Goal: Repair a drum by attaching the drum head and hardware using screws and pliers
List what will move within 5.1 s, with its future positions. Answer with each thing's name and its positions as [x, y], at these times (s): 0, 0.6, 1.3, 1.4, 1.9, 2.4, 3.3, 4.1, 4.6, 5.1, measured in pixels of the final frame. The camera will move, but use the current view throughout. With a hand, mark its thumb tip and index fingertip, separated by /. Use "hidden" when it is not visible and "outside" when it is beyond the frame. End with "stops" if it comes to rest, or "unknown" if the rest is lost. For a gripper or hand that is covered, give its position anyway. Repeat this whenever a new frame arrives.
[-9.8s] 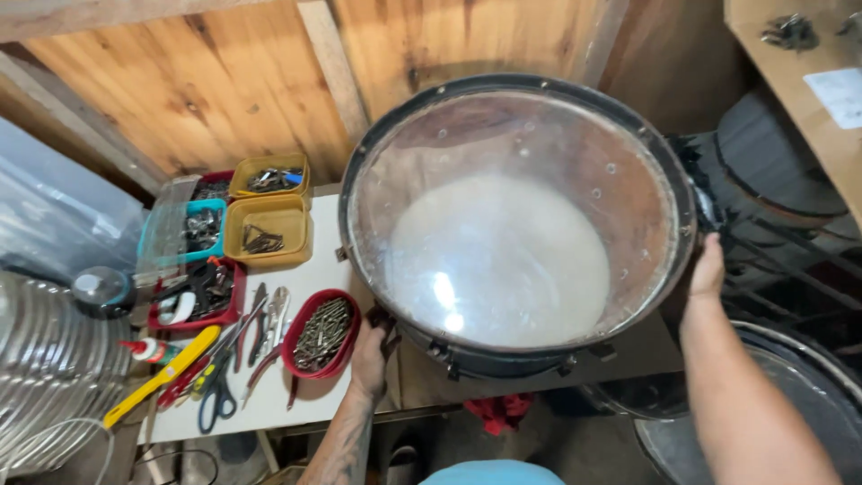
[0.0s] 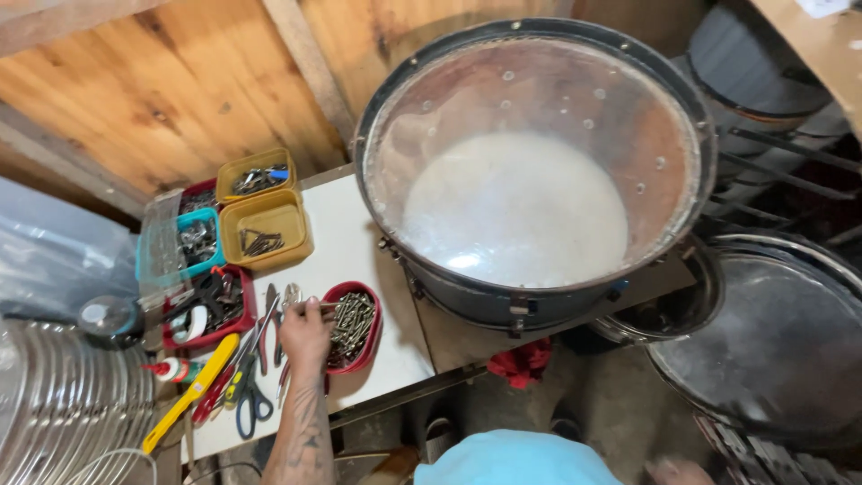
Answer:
left hand: [312, 299]/[315, 306] [430, 301]/[430, 304] [420, 293]/[418, 296] [423, 279]/[424, 281] [428, 294]/[416, 311] [436, 263]/[425, 294] [511, 345]/[498, 346] [536, 346]/[526, 342] [540, 343]/[528, 346] [532, 342]/[519, 346]
right hand: [643, 458]/[663, 480] [605, 299]/[602, 266] [603, 294]/[600, 270] [602, 295]/[602, 271] [642, 257]/[701, 219] [678, 226]/[675, 247] [664, 220]/[678, 231] [651, 215]/[672, 230] [657, 215]/[675, 230] [658, 215]/[674, 226]

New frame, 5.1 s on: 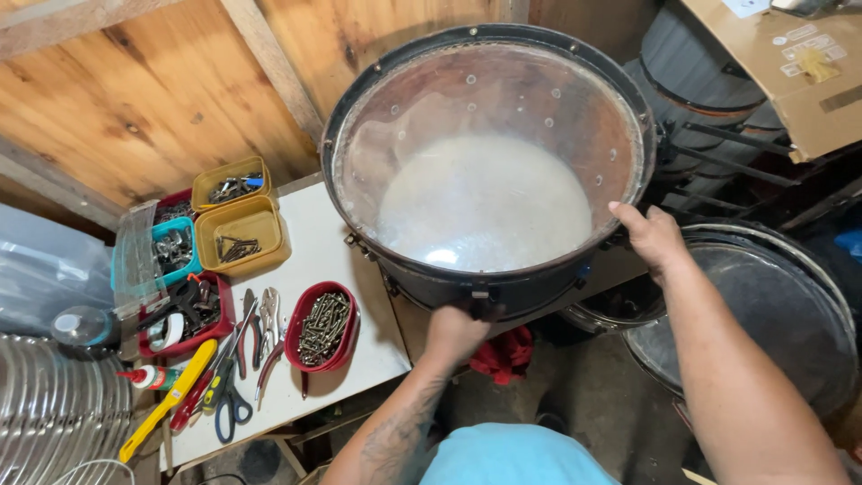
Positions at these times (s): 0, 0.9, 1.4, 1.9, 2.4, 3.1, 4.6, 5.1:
black drum with clear head: [488, 171] [470, 170] [449, 177] [453, 177] [470, 171] stops
left hand: [493, 327]/[482, 333] [375, 285]/[375, 285] [349, 308]/[339, 298] [419, 327]/[410, 339] [391, 295]/[386, 298] [435, 292]/[433, 299] [434, 294]/[423, 260] [442, 316]/[429, 309]
right hand: [603, 202]/[622, 214] [555, 235]/[575, 264] [604, 243]/[605, 244] [598, 230]/[599, 216] [570, 262]/[590, 263] [600, 242]/[612, 235] [536, 278]/[533, 251] [533, 280]/[531, 249]

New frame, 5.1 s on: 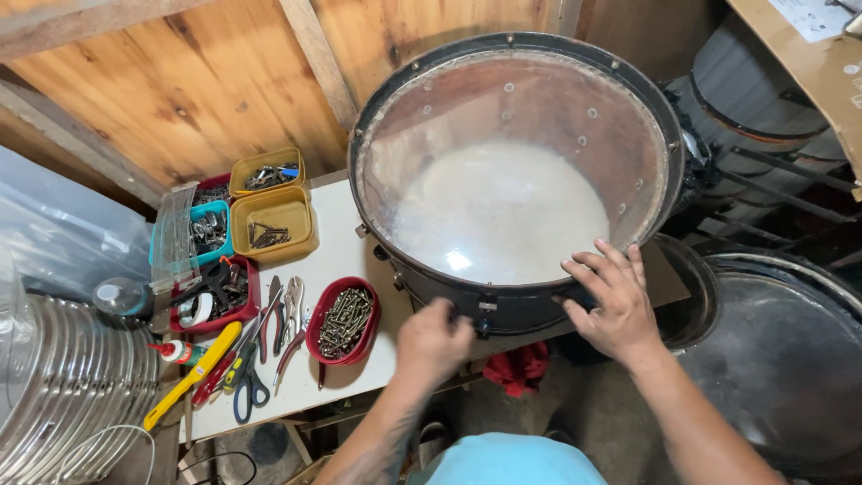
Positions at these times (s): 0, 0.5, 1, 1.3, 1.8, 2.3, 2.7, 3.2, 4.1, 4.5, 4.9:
metal screw: hidden hidden hidden hidden [469, 299] [480, 294] [488, 290] [488, 293] stops
left hand: [467, 325]/[454, 317] [480, 323]/[475, 330] [479, 345]/[466, 346] [460, 345]/[457, 346] [471, 304]/[476, 284] [483, 294]/[492, 283] [483, 313]/[491, 298] [482, 312]/[484, 303] [480, 341]/[461, 332] [481, 325]/[474, 334] [480, 325]/[476, 331]

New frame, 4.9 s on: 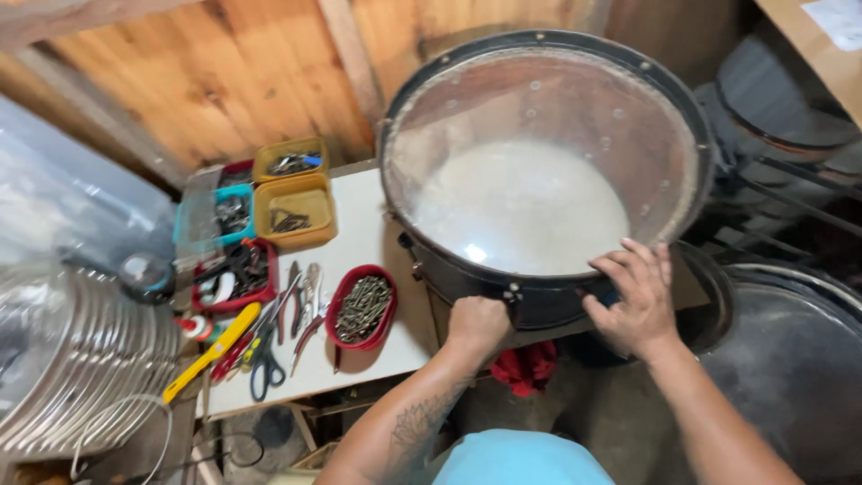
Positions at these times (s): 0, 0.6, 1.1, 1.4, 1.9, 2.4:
red-handled pliers: [317, 330] [317, 330] [312, 328] [284, 311] [453, 349] [499, 360]
left hand: [501, 316]/[496, 322] [344, 360]/[309, 329] [321, 360]/[329, 366] [300, 334]/[302, 357] [464, 404]/[492, 372] [484, 396]/[527, 378]

